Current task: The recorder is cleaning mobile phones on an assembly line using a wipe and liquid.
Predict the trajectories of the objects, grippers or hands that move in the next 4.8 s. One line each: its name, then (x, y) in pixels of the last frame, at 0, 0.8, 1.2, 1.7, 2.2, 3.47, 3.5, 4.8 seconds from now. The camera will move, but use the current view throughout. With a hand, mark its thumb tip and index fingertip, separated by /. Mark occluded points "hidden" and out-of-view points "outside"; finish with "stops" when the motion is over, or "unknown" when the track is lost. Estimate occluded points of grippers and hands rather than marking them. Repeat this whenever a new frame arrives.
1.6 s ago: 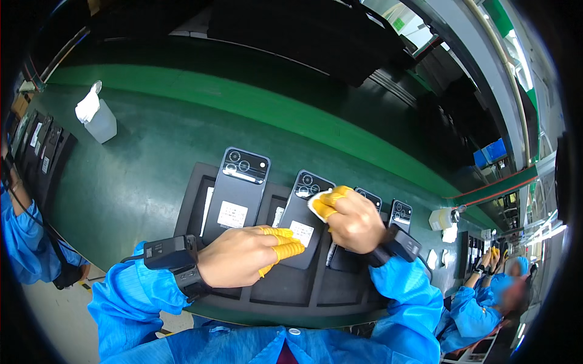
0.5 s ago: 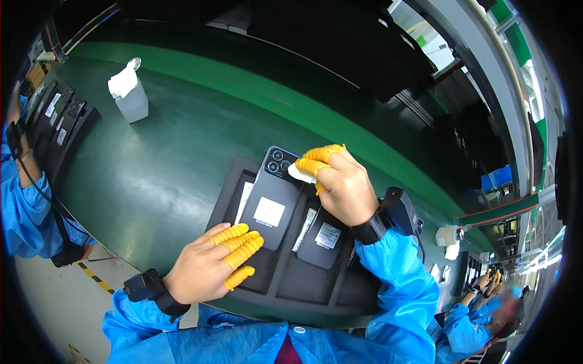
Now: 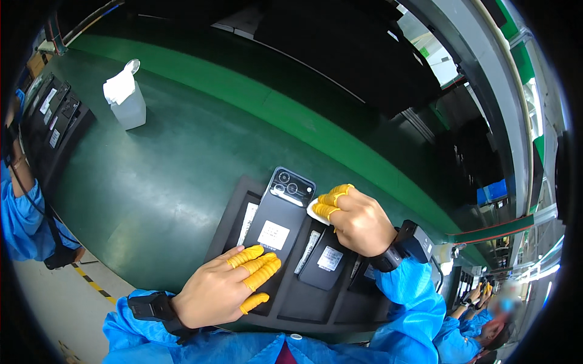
crumpled white cleaning wipe: (316, 210) (293, 198) (278, 179) (287, 196) (284, 224) (283, 191) (289, 197) (330, 178)
left hand: (266, 299)/(278, 264) (254, 294)/(279, 261) (265, 292)/(282, 259) (269, 294)/(280, 259) unknown
right hand: (334, 222)/(321, 210) (307, 220)/(294, 206) (295, 195)/(281, 182) (302, 212)/(293, 203) (301, 232)/(290, 224) (302, 209)/(283, 194) (307, 213)/(286, 198) (343, 186)/(335, 175)

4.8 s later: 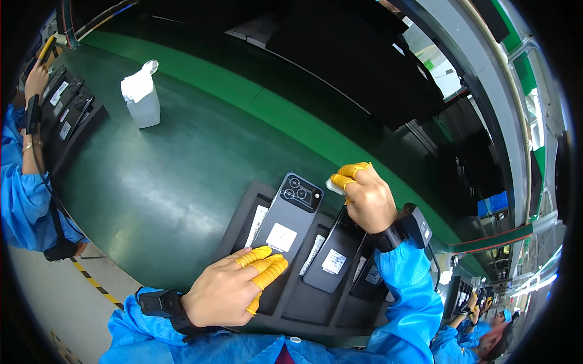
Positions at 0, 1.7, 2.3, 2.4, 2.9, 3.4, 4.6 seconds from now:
crumpled white cleaning wipe: (334, 186) (274, 201) (297, 215) (308, 227) (333, 211) (314, 228) (337, 233)
left hand: (256, 292)/(285, 263) (256, 289)/(285, 262) (256, 289)/(284, 263) (256, 289)/(283, 262) (257, 289)/(283, 261) (259, 289)/(284, 264) (295, 309)/(312, 281)
right hand: (346, 194)/(339, 183) (292, 210)/(277, 201) (313, 228)/(299, 217) (328, 233)/(311, 222) (344, 219)/(332, 209) (327, 236)/(316, 226) (348, 244)/(343, 231)

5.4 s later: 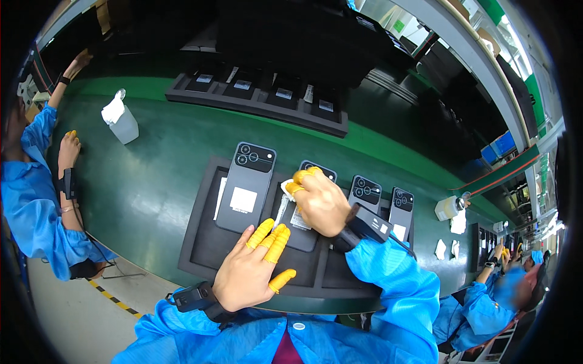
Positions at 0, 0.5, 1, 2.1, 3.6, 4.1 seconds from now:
crumpled white cleaning wipe: (289, 188) (311, 225) (301, 215) (302, 229) (319, 197) (302, 245)
left hand: (291, 274)/(285, 232) (283, 268)/(284, 230) (272, 265)/(281, 228) (280, 268)/(281, 228) (284, 272)/(288, 237) (278, 267)/(287, 236)
right hand: (295, 199)/(293, 192) (321, 236)/(313, 225) (309, 228)/(300, 219) (319, 239)/(311, 231) (331, 207)/(324, 201) (317, 254)/(305, 245)

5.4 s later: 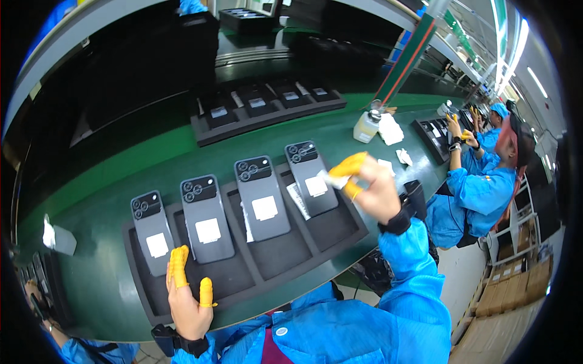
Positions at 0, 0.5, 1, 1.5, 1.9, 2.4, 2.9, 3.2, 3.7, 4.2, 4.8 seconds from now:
crumpled white cleaning wipe: (334, 179) (387, 147) (375, 150) stops
folded square white wipe: (386, 167) (386, 167) (386, 167) (386, 167) (386, 167) (386, 167) (380, 166) (382, 156) (313, 214) (282, 242) (271, 240)
right hand: (340, 184)/(335, 176) (393, 148)/(391, 139) (390, 158)/(389, 146) (401, 158)/(396, 148) (405, 137)/(400, 127) (393, 156)/(388, 149) (385, 165)/(380, 158) (395, 151)/(377, 143) (322, 200)/(306, 179) (285, 228)/(269, 212) (271, 236)/(254, 224)

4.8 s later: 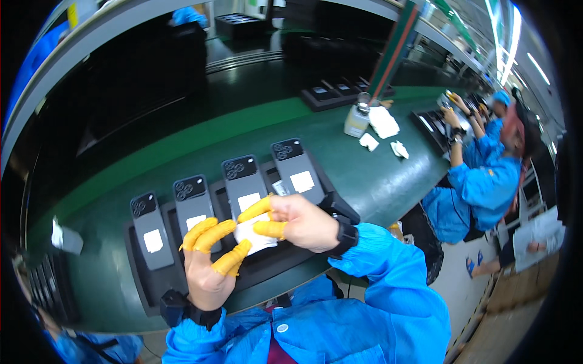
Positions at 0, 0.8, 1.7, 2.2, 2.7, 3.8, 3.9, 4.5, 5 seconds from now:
folded square white wipe: (256, 233) (378, 118) (381, 144) (383, 164) stops
small white cleaning wipe: hidden hidden hidden hidden outside (370, 113) (365, 112) (295, 163) (288, 173)
left hand: (241, 256)/(248, 245) (240, 299)/(223, 279) (226, 306)/(213, 285) (225, 302)/(216, 285) (224, 302)/(219, 289) (185, 234)/(161, 203) (197, 229)/(174, 195) (304, 254)/(307, 221) (305, 250)/(309, 224)
right hand: (255, 228)/(240, 217) (385, 118)/(383, 104) (407, 152)/(403, 141) (344, 28)/(335, 13) outside (378, 114)/(372, 108) (373, 115)/(366, 111) (315, 171)/(295, 159) (304, 184)/(288, 173)

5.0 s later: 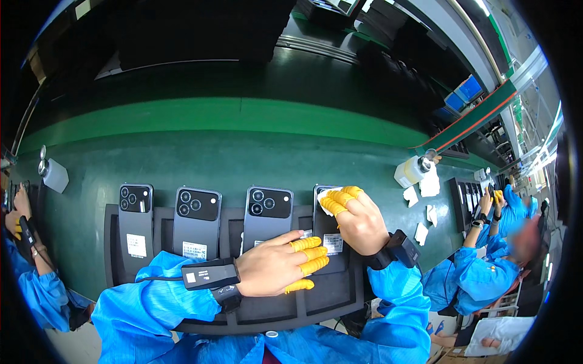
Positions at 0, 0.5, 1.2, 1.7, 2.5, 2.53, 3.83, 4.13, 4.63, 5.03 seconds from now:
small white cleaning wipe: (325, 200) (335, 215) (321, 190) (320, 202) (323, 203) (321, 204) (349, 186) (337, 191) (321, 204) (341, 210)
right hand: (336, 218)/(326, 200) (347, 229)/(336, 213) (336, 208)/(324, 191) (333, 225)/(322, 206) (339, 217)/(328, 204) (337, 217)/(326, 204) (354, 206)/(348, 194) (351, 207)/(343, 190) (330, 231)/(323, 213) (356, 224)/(348, 209)

